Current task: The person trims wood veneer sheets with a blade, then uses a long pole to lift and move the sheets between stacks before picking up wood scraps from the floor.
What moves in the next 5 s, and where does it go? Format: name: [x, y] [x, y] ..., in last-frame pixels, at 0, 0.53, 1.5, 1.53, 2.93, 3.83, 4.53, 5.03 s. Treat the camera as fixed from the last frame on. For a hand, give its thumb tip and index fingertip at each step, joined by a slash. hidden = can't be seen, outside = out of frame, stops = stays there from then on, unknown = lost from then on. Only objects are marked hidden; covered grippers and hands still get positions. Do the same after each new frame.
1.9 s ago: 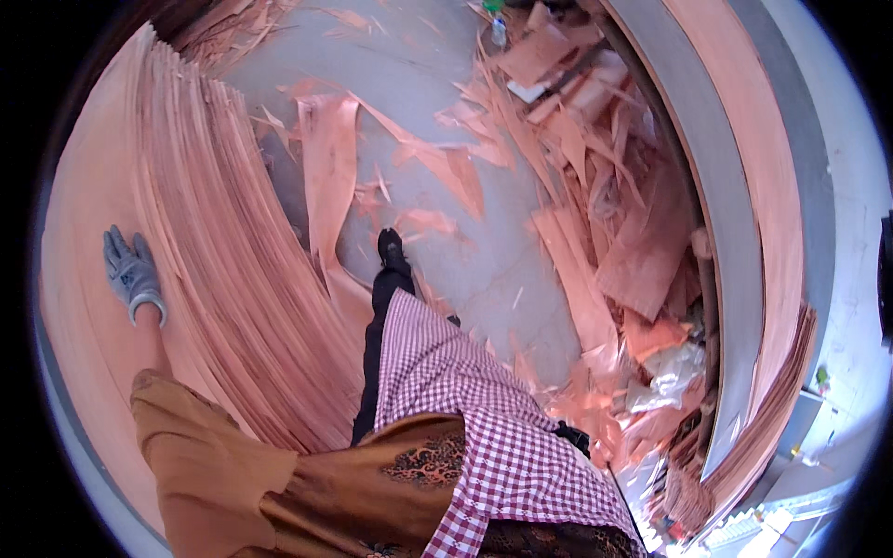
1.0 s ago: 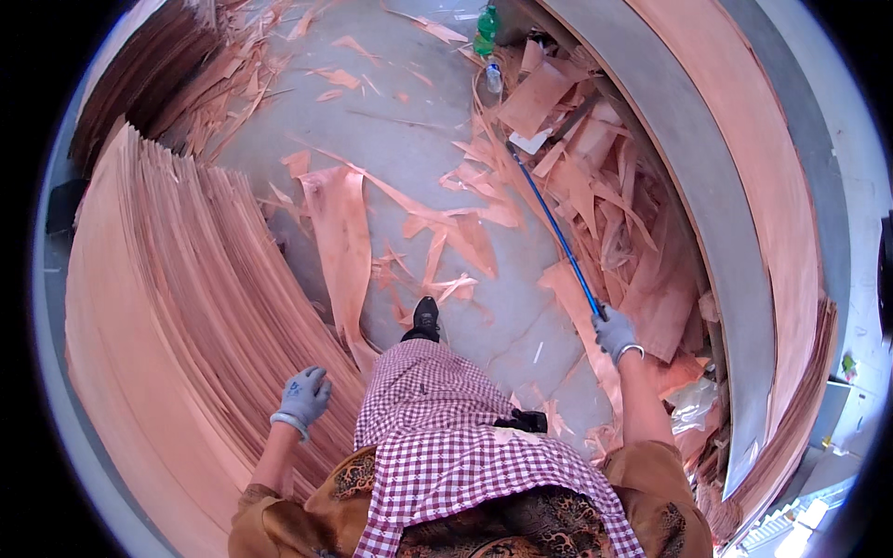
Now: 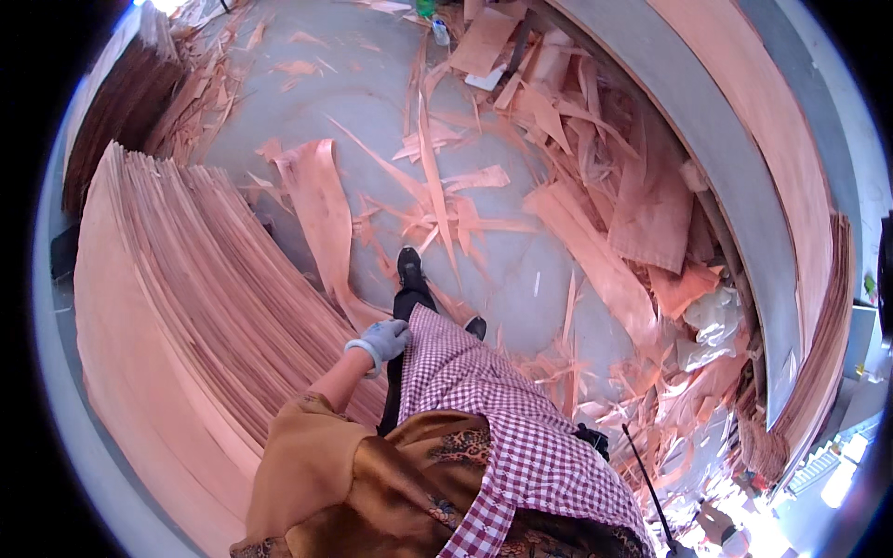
long blue pole: [647, 485] [455, 210] [597, 370] [608, 391] [294, 41] [416, 47] [362, 2] outside
black trimming knife: [565, 279] [569, 295] hidden hidden [390, 64] hidden [403, 18] outside
long thin veneer strip: hidden hidden hidden hidden outside outside [271, 27] [288, 20]
left hand: [409, 333]/[405, 328] [355, 324]/[355, 321] [405, 313]/[403, 311] [411, 317]/[410, 315] [297, 209]/[299, 206] [254, 117]/[257, 121] [237, 124]/[242, 129] [242, 113]/[247, 116]
right hand: [672, 547]/[677, 536] [570, 300]/[563, 282] [643, 485]/[646, 475] [646, 501]/[649, 492] [389, 68]/[391, 64] [479, 72]/[491, 80] [390, 21]/[401, 27] outside

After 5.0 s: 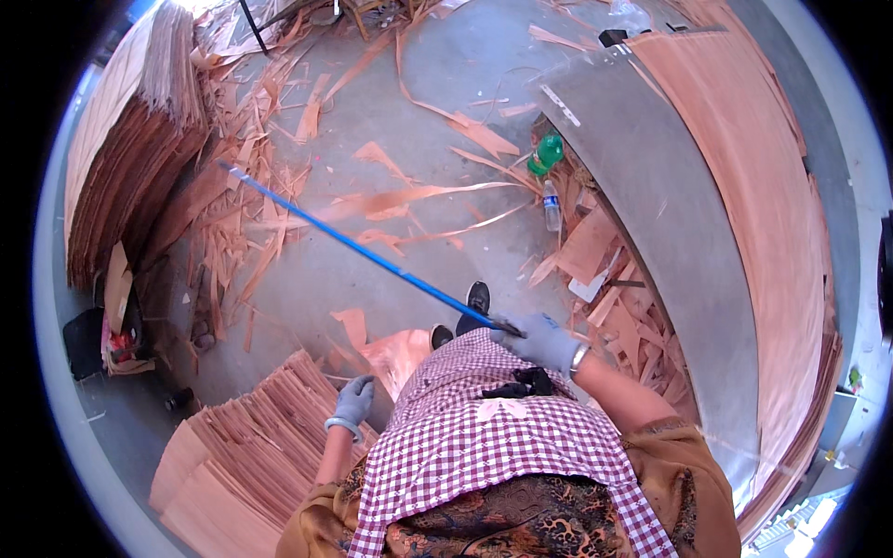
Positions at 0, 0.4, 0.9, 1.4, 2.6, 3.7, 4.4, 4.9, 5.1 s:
long blue pole: [370, 254] [498, 84] [598, 74] [600, 76] [563, 44] [440, 281] [311, 276] [231, 199] [217, 135]
black trimming knife: [508, 328] [622, 213] [640, 163] [643, 167] [634, 168] [546, 335] [408, 258] [278, 190] [272, 133]
long thin veneer strip: [391, 199] [391, 199] [391, 199] [391, 199] [391, 199] [391, 199] [223, 275] [189, 235] [152, 140]
left hand: [370, 388]/[372, 381] [384, 358]/[392, 349] [351, 297]/[354, 294] [360, 260]/[365, 261] [356, 328]/[361, 324] [350, 374]/[352, 370] [318, 383]/[325, 382] [279, 353]/[286, 353] [277, 328]/[283, 326]
right hand: [494, 339]/[494, 324] [601, 214]/[606, 216] [621, 156]/[632, 172] [625, 160]/[639, 175] [613, 169]/[624, 181] [538, 344]/[552, 344] [401, 272]/[419, 274] [276, 202]/[287, 206] [271, 143]/[280, 148]

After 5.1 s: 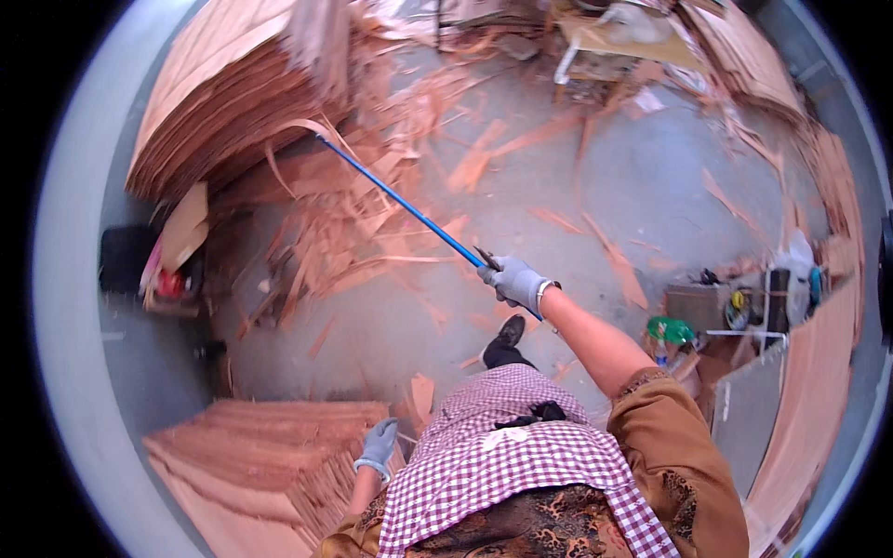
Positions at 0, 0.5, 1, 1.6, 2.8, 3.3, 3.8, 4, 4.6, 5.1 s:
long blue pole: [407, 206] [610, 258] [497, 226] [640, 200] [830, 285] [841, 330] [835, 362] [842, 372] [825, 289] [841, 285]
black trimming knife: [488, 259] [660, 375] [584, 305] [709, 295] [768, 355] [838, 369] [871, 362] [868, 355] [861, 321] [793, 323]
large pink veneer sheet: [812, 405] [812, 405] [812, 405] [812, 405] [837, 362] [847, 354] [865, 360] [867, 358] [856, 374] [851, 386]
long thin veneer strip: [293, 128] [381, 95] [381, 95] [381, 95] hidden hidden hidden hidden hidden hidden
left hand: [394, 425]/[398, 421] [420, 321]/[423, 317] [415, 255]/[417, 256] [530, 169]/[541, 122] [800, 181]/[792, 182] [833, 260]/[827, 261] [826, 228]/[821, 232] [833, 263]/[827, 265] [828, 274]/[822, 276] [842, 289]/[838, 289]
right hand: [485, 277]/[491, 286] [645, 373]/[645, 386] [571, 310]/[576, 320] [698, 296]/[698, 311] [777, 356]/[770, 353] [841, 370]/[837, 372] [873, 363]/[866, 374] [871, 350]/[864, 364] [861, 313]/[857, 317] [801, 329]/[786, 337]

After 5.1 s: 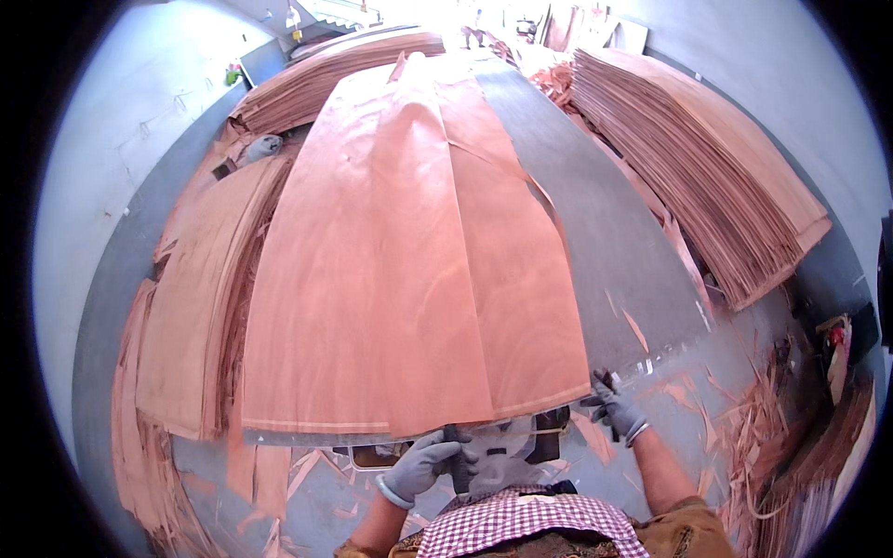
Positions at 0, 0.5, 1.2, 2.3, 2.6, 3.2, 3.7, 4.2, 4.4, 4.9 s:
long blue pole: [456, 453] [424, 460] [457, 463] [654, 429] [654, 412] [660, 404] [665, 387] [695, 368] [694, 368] [667, 380]
black trimming knife: [608, 393] [525, 395] [448, 395] [649, 370] [649, 351] [652, 345] [655, 327] [679, 311] [677, 311] [651, 324]
large pink veneer sheet: [405, 258] [377, 261] [325, 287] [351, 278] [367, 267] [361, 262] [348, 264] [355, 310] [353, 308] [339, 280]
left hand: [451, 446]/[466, 446] [420, 451]/[439, 449] [441, 467]/[461, 459] [257, 452]/[259, 440] [285, 430]/[283, 427] [295, 426]/[292, 424] [288, 419]/[287, 414] [246, 423]/[247, 425] [251, 421]/[252, 424] [256, 426]/[257, 426]
right hand: [597, 386]/[595, 379] [536, 399]/[536, 391] [428, 397]/[421, 393] [636, 374]/[640, 371] [641, 362]/[640, 354] [640, 351]/[642, 350] [635, 333]/[636, 325] [661, 318]/[663, 300] [661, 317]/[662, 303] [650, 331]/[652, 323]

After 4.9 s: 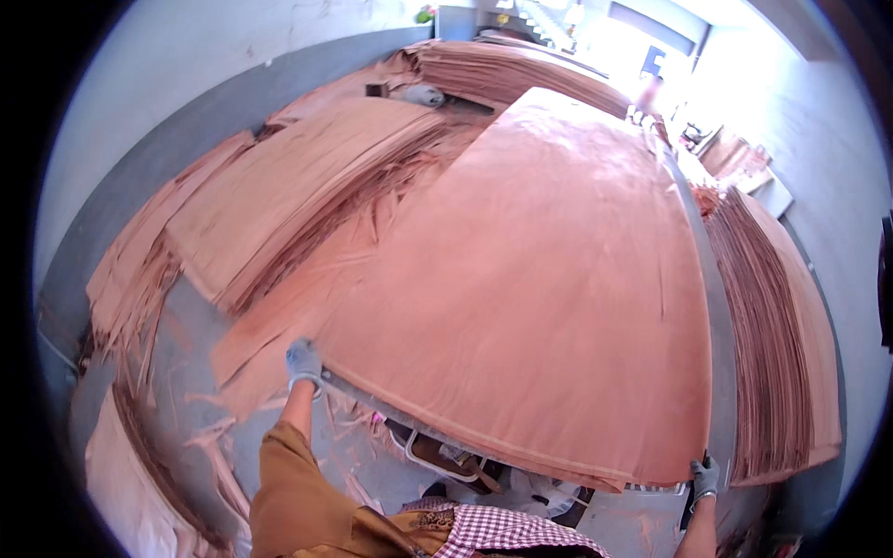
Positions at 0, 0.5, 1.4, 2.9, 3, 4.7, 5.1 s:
long blue pole: [688, 509] [673, 517] [715, 506] [710, 368] [706, 399] [679, 362] [675, 410]
black trimming knife: [705, 462] [692, 471] [713, 522] [688, 493] [683, 499] [652, 462] [662, 479]
large pink veneer sheet: [537, 286] [557, 275] [641, 312] [637, 324] [636, 322] [615, 339] [604, 362]
left hand: [324, 343]/[324, 343] [312, 343]/[308, 343] [493, 434]/[501, 414] [442, 417]/[439, 403] [413, 395]/[415, 392] [349, 366]/[350, 365] [356, 374]/[360, 371]
right hand: [701, 467]/[705, 462] [687, 473]/[695, 465] [703, 519]/[704, 521] [674, 492]/[670, 491] [669, 496]/[669, 492] [644, 469]/[657, 459] [650, 478]/[649, 471]

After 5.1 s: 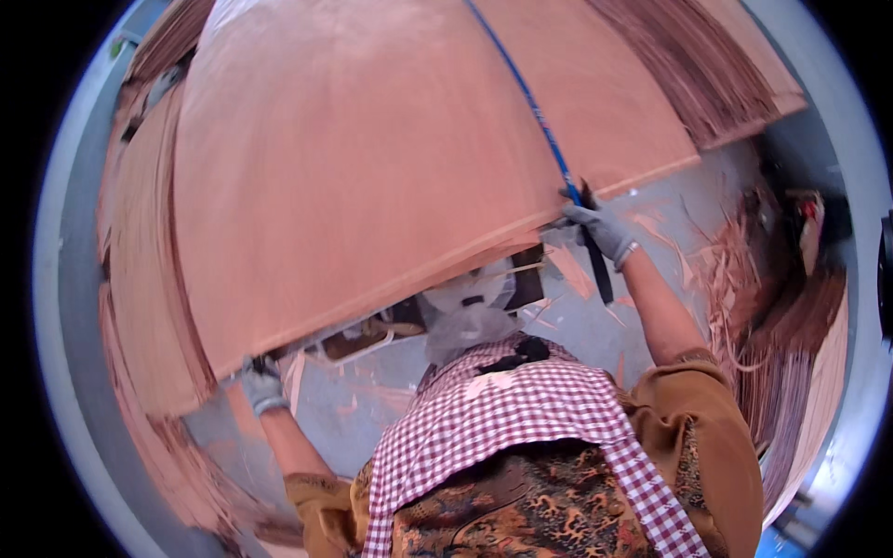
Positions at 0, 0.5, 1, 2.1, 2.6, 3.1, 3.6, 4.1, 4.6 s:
long blue pole: [537, 112] [516, 75] [503, 68] [493, 61] [445, 88] [433, 68] stops
black trimming knife: [587, 198] [595, 209] [570, 213] [572, 207] [540, 222] [677, 314] [720, 231] [684, 163] [689, 160]
large pink veneer sheet: [398, 133] [315, 175] [370, 92] [332, 94] [407, 82] [535, 88] [517, 67] [516, 44] [500, 85]
left hand: [256, 359]/[256, 354] [250, 356]/[253, 359] [260, 361]/[264, 362] [264, 347]/[268, 353] [255, 350]/[260, 354] [544, 248]/[537, 230] [568, 220]/[551, 188] [469, 251]/[451, 254] [425, 298]/[425, 300]
right hand: [569, 207]/[565, 197] [576, 215]/[572, 204] [559, 214]/[567, 213] [559, 209]/[560, 212] [534, 236]/[536, 218] [674, 319]/[662, 312] [717, 238]/[708, 235] [682, 171]/[676, 158] [683, 166]/[679, 148]

